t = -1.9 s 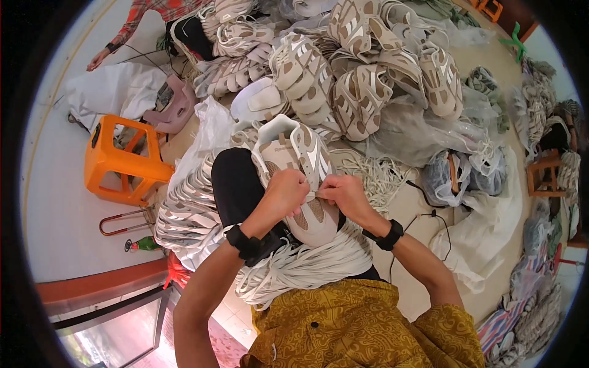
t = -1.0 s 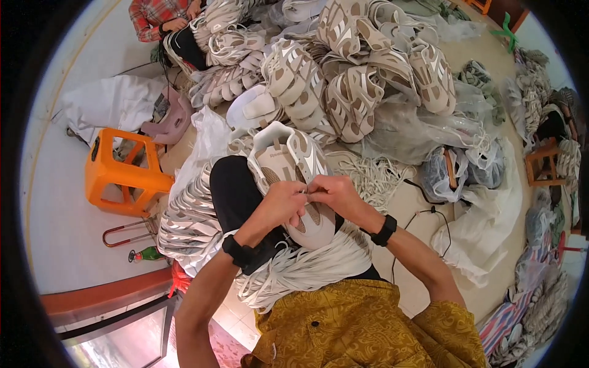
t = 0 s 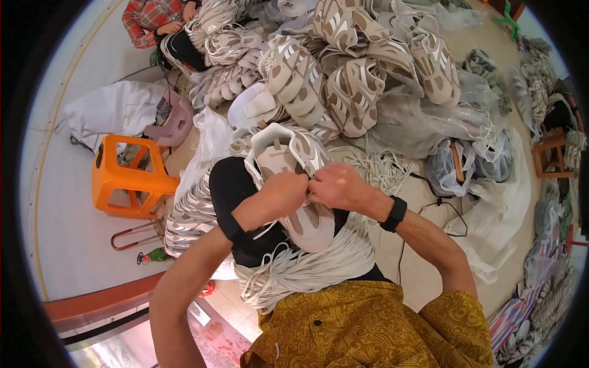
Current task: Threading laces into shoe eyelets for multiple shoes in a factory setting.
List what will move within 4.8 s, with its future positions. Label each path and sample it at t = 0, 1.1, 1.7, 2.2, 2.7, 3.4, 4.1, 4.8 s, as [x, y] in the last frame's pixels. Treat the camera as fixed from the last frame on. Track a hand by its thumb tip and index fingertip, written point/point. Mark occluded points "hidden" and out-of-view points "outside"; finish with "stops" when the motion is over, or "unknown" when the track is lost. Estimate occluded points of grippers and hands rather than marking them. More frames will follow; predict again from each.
flat off-white shoelace: [307, 191] [282, 190] [207, 152] [276, 189] [300, 112] [280, 134] [287, 118] [309, 112]
left hand: [302, 193]/[297, 193] [273, 178]/[282, 170] [65, 68]/[80, 57] [236, 163]/[241, 141] [335, 257]/[332, 227] [272, 210]/[272, 209] [318, 198]/[313, 195] [322, 190]/[322, 183]
right hand: [314, 195]/[319, 189] [280, 186]/[284, 180] [272, 180]/[256, 160] [281, 140]/[279, 154] unknown

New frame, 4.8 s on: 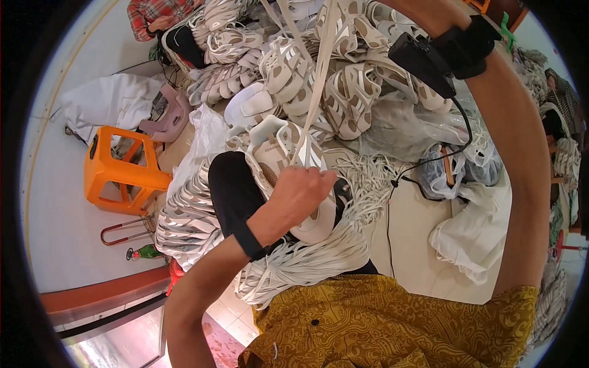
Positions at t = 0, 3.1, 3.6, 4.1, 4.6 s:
beige and white sneaker upper: [294, 178] [301, 171] [305, 174] [303, 178] [298, 178]
flat off-white shoelace: [315, 106] [221, 236] [280, 194] [281, 200] [287, 198]
left hand: [319, 185]/[319, 178] [76, 283]/[70, 272] [269, 190]/[268, 189] [273, 197]/[270, 196] [274, 205]/[271, 200]
right hand: outside [509, 64]/[499, 53] [291, 189]/[290, 187] [287, 187]/[287, 190] [296, 193]/[297, 195]

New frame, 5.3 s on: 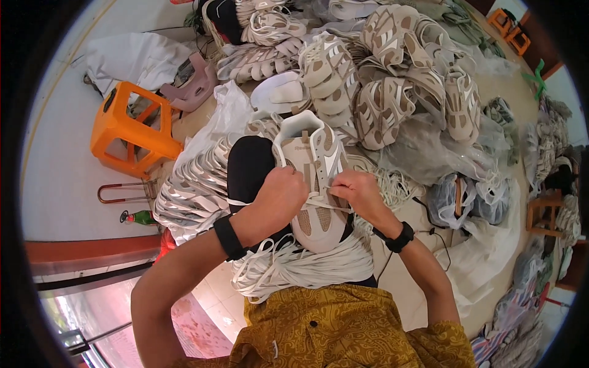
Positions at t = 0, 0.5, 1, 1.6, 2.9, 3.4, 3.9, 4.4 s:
beige and white sneaker upper: [312, 181] [310, 179] [309, 179] [312, 179] [330, 176] [320, 177] stops
flat off-white shoelace: [318, 198] [321, 194] [325, 197] [326, 198] [316, 180] [311, 185] [316, 178] [314, 181]
left hand: [300, 191]/[296, 193] [316, 177]/[319, 181] [321, 181]/[323, 181] [323, 183]/[321, 182] [129, 178]/[128, 173] [299, 199]/[299, 194] [283, 188]/[282, 183] [276, 182]/[278, 178]
right hand: [333, 189]/[336, 187] [334, 184]/[339, 182] [337, 188]/[339, 181] [335, 185]/[325, 163] [462, 111]/[463, 107] [331, 180]/[325, 176] [352, 159]/[354, 158] [341, 185]/[340, 180]

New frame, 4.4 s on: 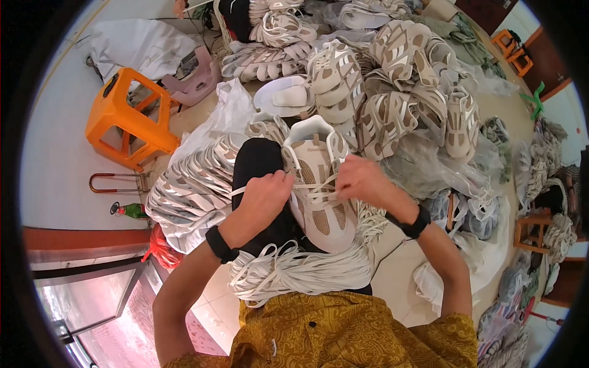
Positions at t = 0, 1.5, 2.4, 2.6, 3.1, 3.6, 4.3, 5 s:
flat off-white shoelace: [318, 189] [322, 188] [400, 192] [318, 191] [306, 193] [322, 193] [323, 195] [322, 202]
left hand: [281, 188]/[283, 183] [201, 141]/[214, 134] [42, 231]/[40, 222] [120, 160]/[126, 152] [293, 189]/[292, 186] [300, 198]/[299, 194] [314, 179]/[313, 176] [327, 182]/[327, 182]
right hand: [344, 194]/[344, 190] [405, 148]/[398, 141] [570, 168]/[574, 163] [518, 124]/[513, 108] [316, 188]/[315, 187] [338, 182]/[335, 182] [342, 183]/[345, 183] [344, 187]/[347, 187]

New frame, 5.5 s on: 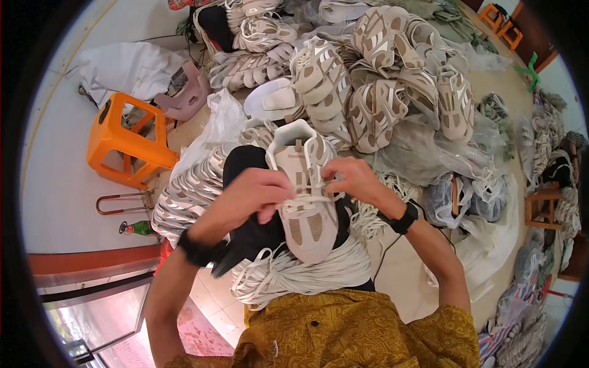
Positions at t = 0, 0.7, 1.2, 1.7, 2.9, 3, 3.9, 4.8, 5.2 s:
beige and white sneaker upper: [305, 189] [315, 181] [315, 181] [315, 181] [314, 182] [313, 181] [308, 183] stops
flat off-white shoelace: [308, 197] [302, 184] [302, 184] [302, 184] [305, 192] [306, 192] [305, 193] [310, 190] [312, 190]
left hand: [291, 195]/[287, 202] [113, 209]/[113, 202] [117, 214]/[119, 210] [267, 173]/[270, 170] [283, 191]/[284, 183] [282, 193]/[282, 183] [299, 181]/[302, 187] [304, 177]/[307, 174] [310, 173]/[313, 179]
right hand: [327, 190]/[329, 182] [502, 110]/[496, 105] [484, 118]/[482, 123] [332, 171]/[339, 166] [318, 190]/[327, 187] [319, 188]/[327, 185] [317, 191]/[322, 189] [326, 169]/[325, 165] [328, 173]/[331, 170]

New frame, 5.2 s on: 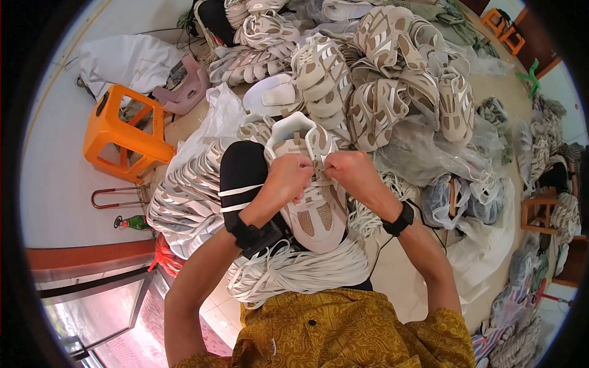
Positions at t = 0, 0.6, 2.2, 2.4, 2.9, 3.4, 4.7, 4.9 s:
flat off-white shoelace: [313, 188] [309, 193] [315, 187] [294, 182] [251, 172] [298, 171] stops
left hand: [311, 170]/[314, 176] [307, 172]/[317, 174] [300, 173]/[300, 168] [233, 165]/[237, 163] [153, 143]/[177, 135] [97, 201]/[97, 194] [280, 185]/[281, 179] [283, 192]/[284, 187]
right hand: [330, 171]/[333, 168] [322, 169]/[321, 166] [326, 173]/[324, 164] [326, 171]/[325, 164] [280, 184]/[276, 181] [476, 87]/[472, 87] [328, 162]/[318, 157] [317, 169]/[307, 164]

